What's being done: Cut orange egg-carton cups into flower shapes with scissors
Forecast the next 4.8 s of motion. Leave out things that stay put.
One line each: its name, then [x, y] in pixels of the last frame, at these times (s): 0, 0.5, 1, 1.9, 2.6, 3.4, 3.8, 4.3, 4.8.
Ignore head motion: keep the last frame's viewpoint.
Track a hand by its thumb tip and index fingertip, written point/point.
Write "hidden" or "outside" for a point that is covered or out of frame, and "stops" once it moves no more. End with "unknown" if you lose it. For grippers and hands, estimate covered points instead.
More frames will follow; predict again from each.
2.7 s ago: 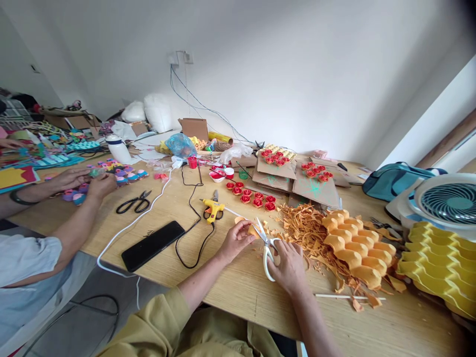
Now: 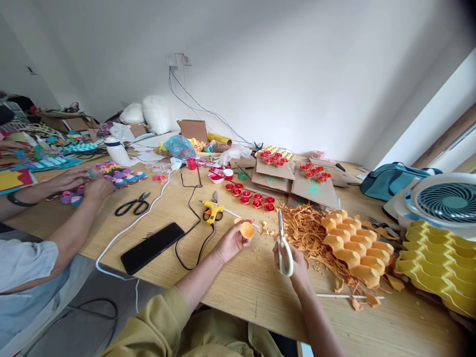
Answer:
white-handled scissors: [283, 244] [267, 288] [284, 264] [280, 249] [280, 235] [283, 237] stops
orange egg-carton cup: [247, 230] [235, 217] [236, 218] [249, 229] [256, 239] [261, 241] [259, 237] [263, 241] [261, 240]
left hand: [243, 224]/[251, 223] [229, 214]/[236, 210] [231, 215]/[237, 211] [247, 231]/[251, 222] [261, 247]/[262, 233] [264, 248]/[265, 236] [262, 245]/[260, 230] [264, 249]/[264, 235] [264, 249]/[261, 234]
right hand: [278, 243]/[275, 256] [274, 289]/[280, 293] [280, 271]/[286, 277] [278, 253]/[285, 265] [266, 244]/[270, 236] [270, 244]/[274, 237] stops

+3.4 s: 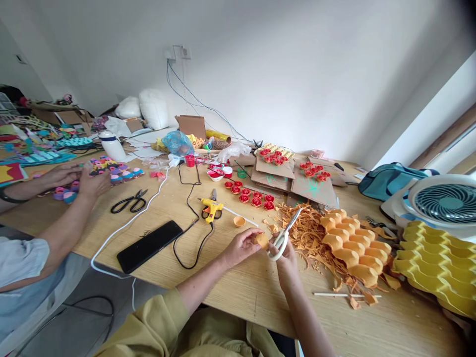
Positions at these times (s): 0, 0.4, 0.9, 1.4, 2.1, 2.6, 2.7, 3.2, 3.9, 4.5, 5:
white-handled scissors: [283, 236] [280, 237] [285, 238] [283, 238] [270, 244] [272, 243] [272, 243] [271, 243] [274, 240] [283, 239] [280, 236]
orange egg-carton cup: [261, 240] [258, 236] [263, 240] [261, 239] [252, 227] [253, 229] [252, 229] [250, 233] [251, 232] [259, 243] [259, 238]
left hand: [264, 247]/[265, 235] [261, 244]/[260, 228] [264, 248]/[264, 233] [264, 248]/[261, 233] [251, 230]/[251, 221] [247, 225]/[252, 223] [247, 226]/[254, 222] [244, 226]/[254, 228] [248, 229]/[255, 227] [258, 236]/[258, 246] [262, 242]/[262, 240]
right hand: [270, 243]/[274, 236] [268, 246]/[271, 241] [271, 244]/[274, 238] [268, 245]/[272, 239] [264, 249]/[266, 255] [266, 249]/[267, 253] [266, 249]/[267, 252] [265, 249]/[266, 254] [265, 250]/[266, 244] [267, 247]/[271, 239] [267, 244]/[272, 239]

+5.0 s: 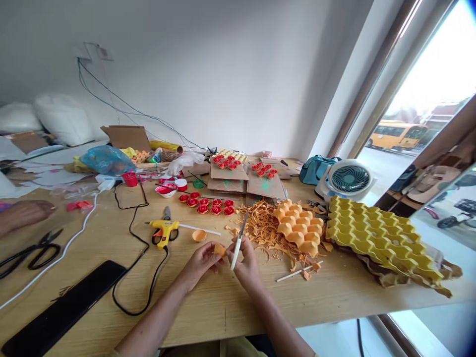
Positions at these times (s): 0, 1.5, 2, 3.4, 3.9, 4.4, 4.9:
white-handled scissors: [239, 241] [226, 253] [228, 254] [236, 246] stops
orange egg-carton cup: [219, 250] [208, 244] [207, 244] [215, 253] stops
left hand: [222, 253]/[223, 250] [207, 243]/[207, 245] [207, 244]/[207, 245] [220, 264]/[219, 244] [220, 263]/[218, 248] [220, 263]/[216, 251] [221, 261]/[217, 243]
right hand: [227, 253]/[232, 246] [231, 259]/[232, 259] [232, 259]/[235, 263] [237, 255]/[240, 257] stops

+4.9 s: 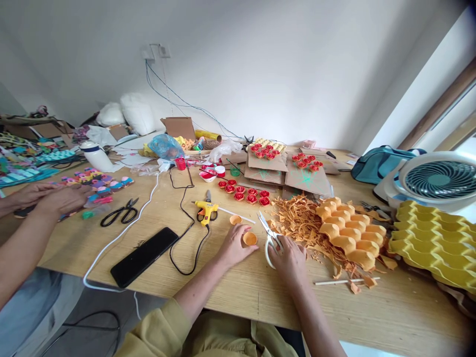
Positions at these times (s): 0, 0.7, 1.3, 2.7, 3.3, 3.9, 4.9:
white-handled scissors: [270, 235] [269, 236] [274, 237] [261, 246] [266, 244] [269, 240] [271, 240]
orange egg-carton cup: [249, 239] [249, 239] [250, 238] [245, 231] stops
left hand: [255, 247]/[253, 229] [244, 229]/[246, 236] [254, 245]/[253, 230] [254, 239]/[245, 225] [252, 237]/[245, 222] [249, 236]/[246, 218] [244, 233]/[245, 221]
right hand: [272, 245]/[275, 247] [271, 245]/[274, 249] [272, 243]/[276, 251] [262, 255]/[265, 260] [265, 251]/[268, 257] [266, 248]/[271, 257] [268, 246]/[274, 256]

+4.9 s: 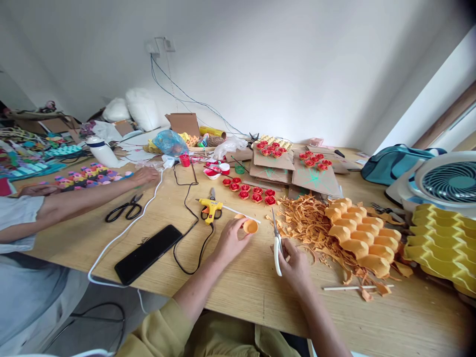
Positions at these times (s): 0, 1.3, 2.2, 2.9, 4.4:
white-handled scissors: [277, 241] [279, 238] [279, 238] [287, 236] [284, 237]
orange egg-carton cup: [251, 227] [257, 236] hidden [262, 235] [267, 244]
orange egg-carton cup: [239, 217] [241, 220] [256, 234] hidden [266, 239]
left hand: [249, 233]/[251, 220] [242, 225]/[244, 214] [260, 240]/[262, 227] [261, 235]/[263, 228] [268, 247]/[269, 233]
right hand: [274, 247]/[281, 258] [276, 246]/[278, 253] [275, 246]/[278, 253] [274, 245]/[274, 239] [272, 245]/[270, 245]

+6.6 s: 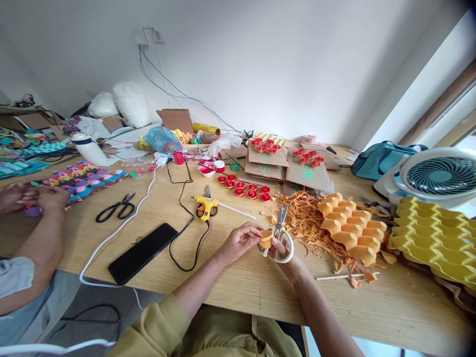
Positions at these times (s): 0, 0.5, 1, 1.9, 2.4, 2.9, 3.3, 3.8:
white-handled scissors: [280, 232] [282, 231] [283, 230] [279, 233] [291, 228] [286, 230] stops
orange egg-carton cup: [266, 241] [265, 238] [266, 237] [270, 233] [273, 231] [268, 234] [266, 235] hidden
orange egg-carton cup: [265, 234] [263, 234] [253, 221] [248, 242] [232, 217] stops
orange egg-carton cup: hidden hidden hidden [260, 239] [247, 228] [248, 229] [258, 230] [263, 235]
left hand: [260, 239]/[263, 240] [262, 243]/[260, 244] [249, 227]/[250, 229] [266, 251]/[267, 232] [235, 221]/[234, 210] [248, 234]/[252, 223] [260, 236]/[263, 222] [269, 244]/[267, 228]
right hand: [271, 239]/[267, 237] [271, 241]/[268, 234] [273, 241]/[269, 233] [266, 246]/[264, 237] [276, 235]/[276, 229] [274, 237]/[274, 232] [268, 240]/[268, 234] [270, 240]/[269, 233]

